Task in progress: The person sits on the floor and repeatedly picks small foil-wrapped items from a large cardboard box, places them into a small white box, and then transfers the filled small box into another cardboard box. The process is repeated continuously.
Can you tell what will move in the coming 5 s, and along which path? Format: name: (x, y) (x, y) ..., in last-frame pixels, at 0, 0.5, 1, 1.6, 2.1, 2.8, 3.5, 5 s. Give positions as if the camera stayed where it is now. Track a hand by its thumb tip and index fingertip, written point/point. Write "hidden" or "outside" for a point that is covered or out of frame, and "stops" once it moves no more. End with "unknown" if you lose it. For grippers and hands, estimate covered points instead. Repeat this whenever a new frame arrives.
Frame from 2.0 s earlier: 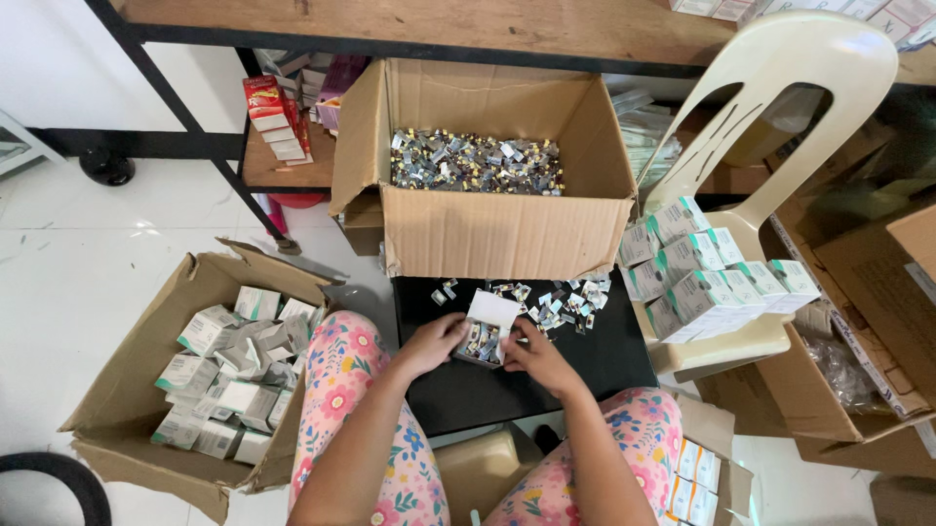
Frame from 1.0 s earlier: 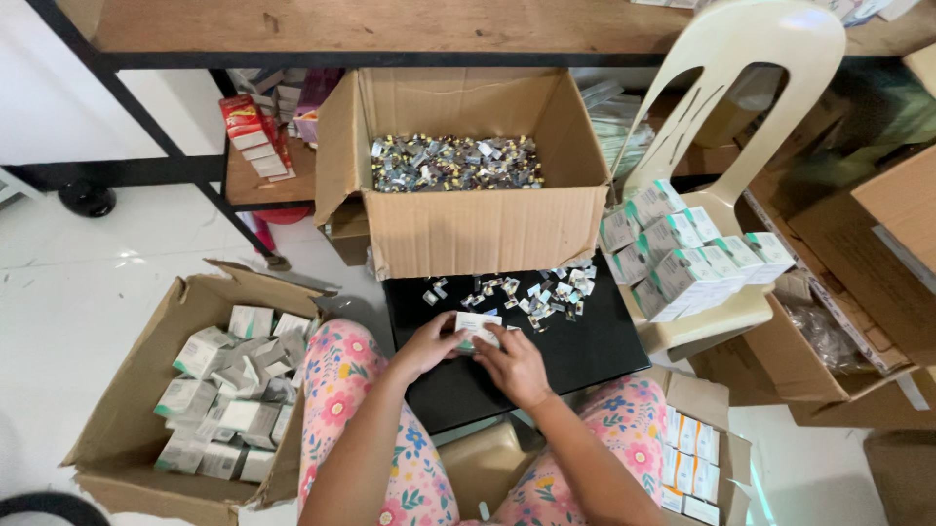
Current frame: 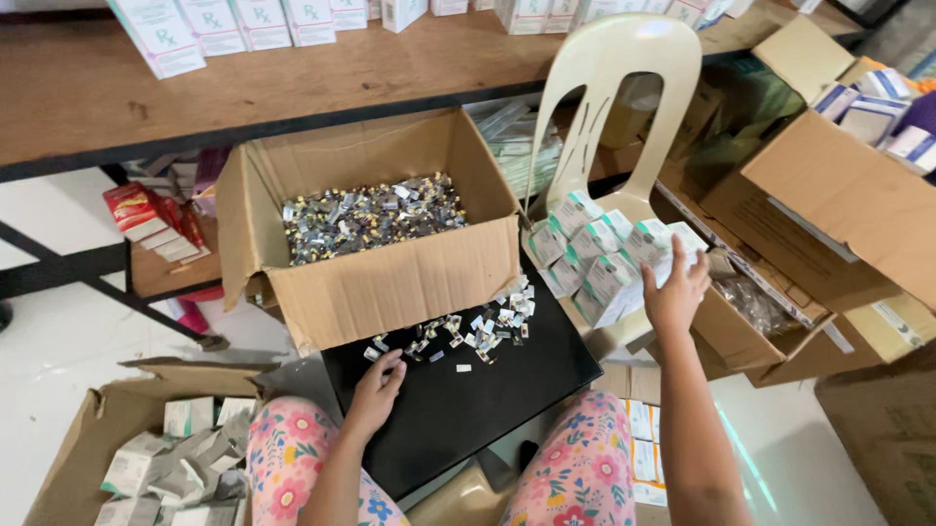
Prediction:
small white and green medicine box: hidden hidden hidden hidden (186, 468) (406, 393) (425, 417) (423, 428)
folded white paper leaflet: hidden hidden (388, 378) (181, 452) (177, 454) (409, 427) hidden hidden
left hand: (402, 365)/(399, 352) (407, 363)/(403, 353) (352, 375)/(347, 362) (216, 433)/(212, 432) (169, 493)/(159, 492) (374, 451)/(365, 408) (393, 455)/(380, 412) (396, 447)/(385, 436)
right hand: (646, 269)/(672, 242) (550, 286)/(557, 286) (407, 384)/(400, 380) (192, 454)/(199, 451) (186, 452)/(183, 453) (419, 425)/(407, 419) (415, 442)/(403, 431) (430, 419)/(423, 416)

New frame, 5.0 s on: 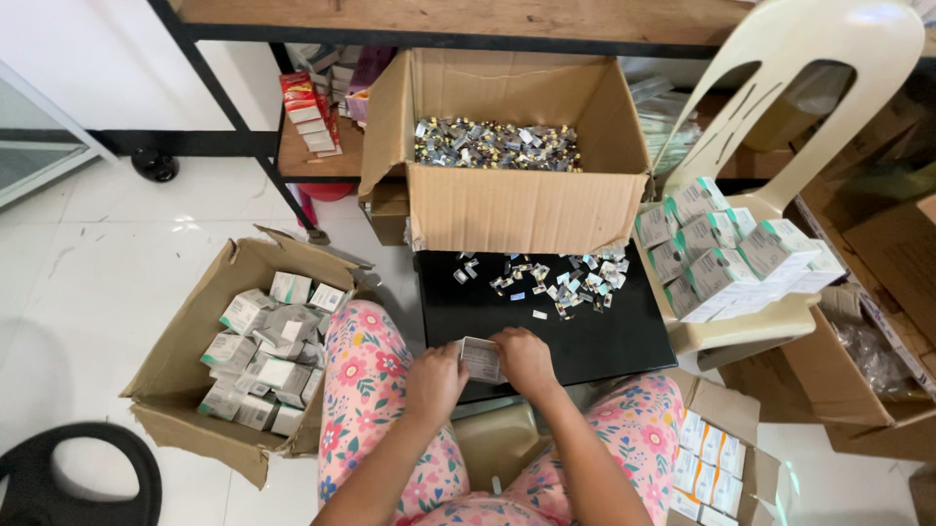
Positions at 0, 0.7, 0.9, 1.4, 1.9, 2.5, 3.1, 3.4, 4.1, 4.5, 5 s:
small white and green medicine box: (483, 359) (522, 340) (520, 352) stops
handful of foil-wrapped capsules: hidden hidden hidden hidden hidden (501, 103) (589, 74) (645, 203) (530, 276) stops
left hand: (462, 360)/(456, 348) (521, 372)/(507, 305) (531, 274)/(514, 231) (511, 167)/(500, 177) (507, 163)/(493, 179) (492, 165)/(484, 165) (501, 155)/(486, 152) (531, 244)/(531, 229) (500, 307)/(497, 289) (500, 303)/(497, 293) (500, 293)/(498, 291)
right hand: (497, 348)/(492, 344) (542, 316)/(544, 298) (560, 293)/(561, 277) (522, 138)/(529, 111) (481, 176)/(472, 146) (498, 143)/(489, 121) (569, 123)/(566, 95) (618, 243)/(615, 214) (532, 290)/(534, 267) (519, 277)/(530, 258) (563, 266)/(564, 269)

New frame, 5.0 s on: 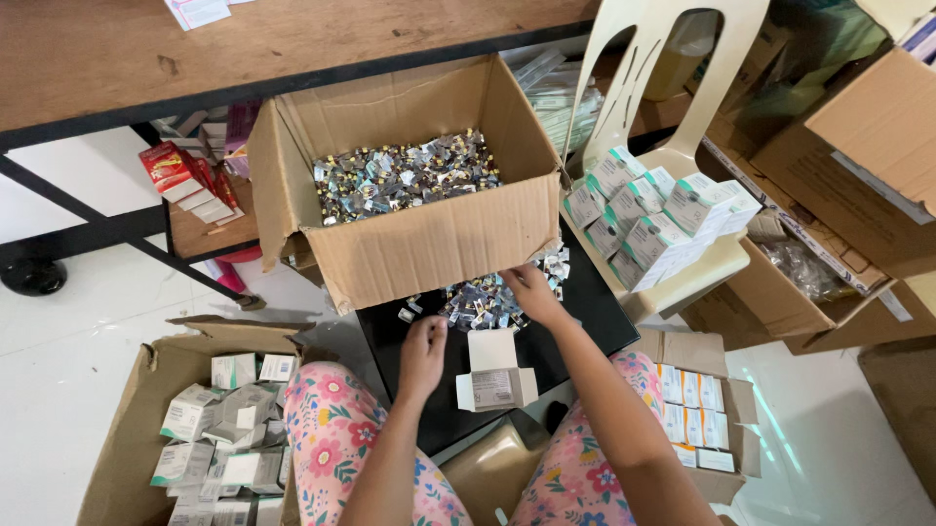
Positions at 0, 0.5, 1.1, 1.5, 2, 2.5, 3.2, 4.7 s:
small foil-wrapped capsule: hidden hidden (429, 308) (480, 353) (484, 379) hidden hidden hidden
small foil-wrapped capsule: hidden hidden (508, 313) (515, 378) (503, 378) hidden hidden hidden
small foil-wrapped capsule: hidden (567, 326) (567, 326) (567, 326) (567, 326) (563, 327) (496, 374) hidden
left hand: (446, 324)/(444, 321) (457, 325)/(460, 310) (442, 303)/(436, 299) (477, 366)/(472, 357) (480, 387)/(481, 378) (478, 373)/(482, 360) (445, 320)/(440, 315) (457, 317)/(453, 306)
right hand: (502, 275)/(504, 276) (480, 311)/(476, 298) (503, 316)/(501, 306) (517, 378)/(513, 370) (504, 394)/(507, 373) (556, 333)/(560, 324) (501, 384)/(489, 365) (507, 309)/(505, 307)

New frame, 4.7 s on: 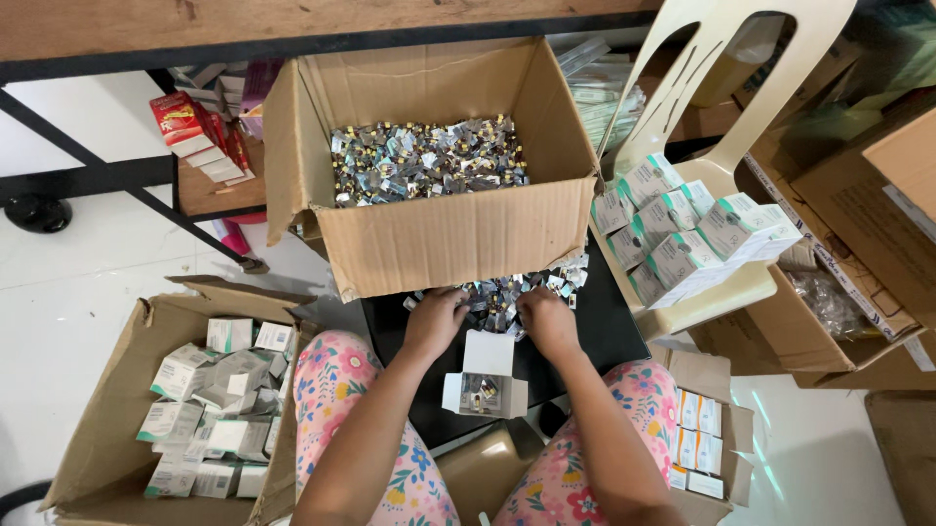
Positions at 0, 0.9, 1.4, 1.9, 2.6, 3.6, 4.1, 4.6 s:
small foil-wrapped capsule: hidden (453, 314) (472, 366) (471, 394) hidden hidden hidden hidden
small foil-wrapped capsule: hidden (520, 302) (520, 373) (504, 386) hidden hidden hidden hidden
small foil-wrapped capsule: hidden hidden hidden hidden hidden hidden (438, 296) (450, 362)
small foil-wrapped capsule: hidden hidden hidden hidden hidden hidden (505, 308) (509, 378)
left hand: (470, 310)/(467, 298) (439, 311)/(444, 310) (469, 363)/(471, 359) (482, 399)/(478, 392) (491, 395)/(488, 388) (459, 318)/(459, 293) (445, 302)/(443, 293) (461, 369)/(459, 359)
right hand: (522, 307)/(520, 305) (515, 304)/(516, 298) (519, 378)/(515, 366) (511, 389)/(512, 376) (497, 393)/(497, 381) (483, 303)/(479, 287) (507, 317)/(505, 306) (504, 381)/(500, 368)

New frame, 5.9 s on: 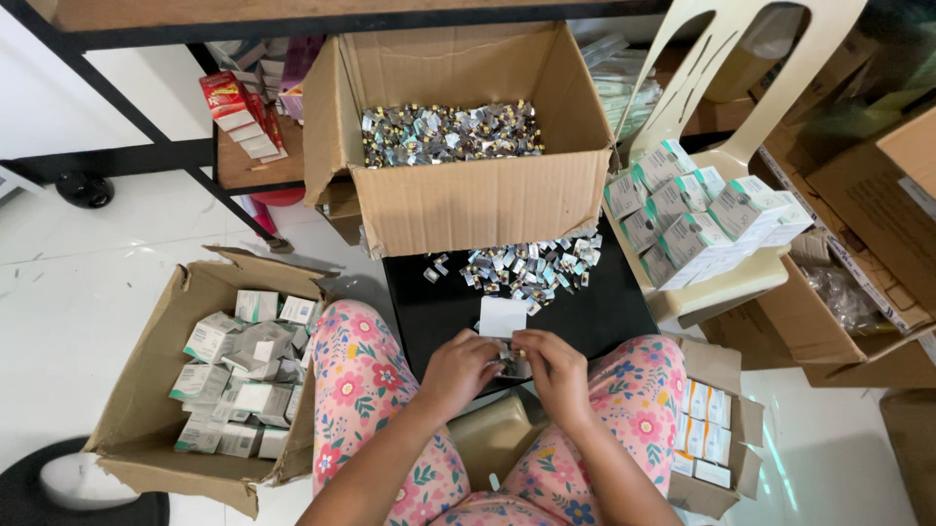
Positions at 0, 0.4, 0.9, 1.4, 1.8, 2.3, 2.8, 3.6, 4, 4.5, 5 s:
small white and green medicine box: (505, 357) (499, 356) (428, 312) (489, 335) stops
small foil-wrapped capsule: hidden hidden hidden hidden hidden hidden (458, 279) (480, 328) (479, 322) (482, 326) hidden
small foil-wrapped capsule: hidden hidden hidden hidden hidden (536, 264) (528, 286) (500, 328) (494, 329) (496, 328) hidden
left hand: (491, 364)/(498, 349) (480, 358)/(487, 333) (404, 317)/(404, 296) (474, 336)/(469, 315) (469, 271)/(482, 253) (468, 256)/(461, 243) (450, 278)/(451, 268) (480, 331)/(480, 318) (476, 324)/(477, 313) (484, 329)/(484, 314) (494, 321)/(495, 311)
right hand: (530, 345)/(518, 335) (506, 350)/(507, 334) (472, 355)/(464, 340) (513, 283)/(507, 275) (506, 278)/(509, 251) (532, 262)/(534, 257) (528, 304)/(531, 280) (502, 338)/(503, 320) (502, 334)/(497, 321) (499, 337)/(498, 313) (528, 300)/(527, 290)

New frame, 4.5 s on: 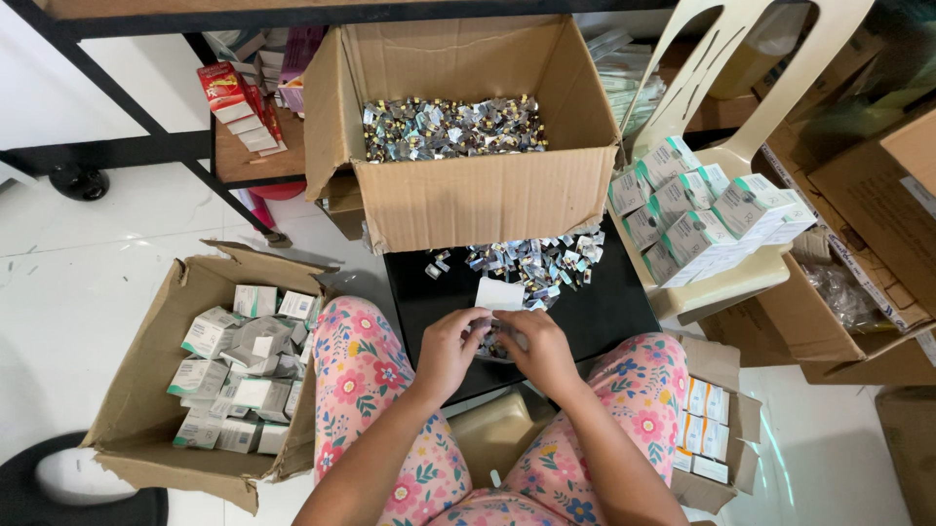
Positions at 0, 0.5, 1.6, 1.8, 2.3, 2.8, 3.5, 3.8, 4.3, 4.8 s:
small foil-wrapped capsule: hidden hidden hidden (462, 259) (473, 319) (489, 335) hidden hidden hidden hidden
small foil-wrapped capsule: hidden hidden (532, 260) (540, 263) (518, 327) (506, 327) hidden hidden hidden hidden
small foil-wrapped capsule: hidden hidden hidden hidden hidden hidden hidden hidden (465, 265) (478, 313)
small foil-wrapped capsule: hidden hidden hidden hidden hidden hidden hidden hidden (532, 263) (503, 308)
left hand: (486, 328)/(486, 313) (497, 320)/(497, 309) (470, 253)/(465, 244) (470, 258)/(466, 251) (481, 319)/(481, 309) (488, 346)/(495, 331) (460, 271)/(462, 257) (475, 263)/(494, 246) (467, 263)/(464, 255) (485, 312)/(487, 306)
right hand: (501, 336)/(500, 311) (530, 299)/(529, 288) (533, 259)/(531, 257) (541, 270)/(539, 264) (516, 331)/(514, 319) (513, 330)/(513, 320) (531, 288)/(528, 278) (512, 278)/(505, 250) (533, 265)/(532, 259) (495, 317)/(498, 299)

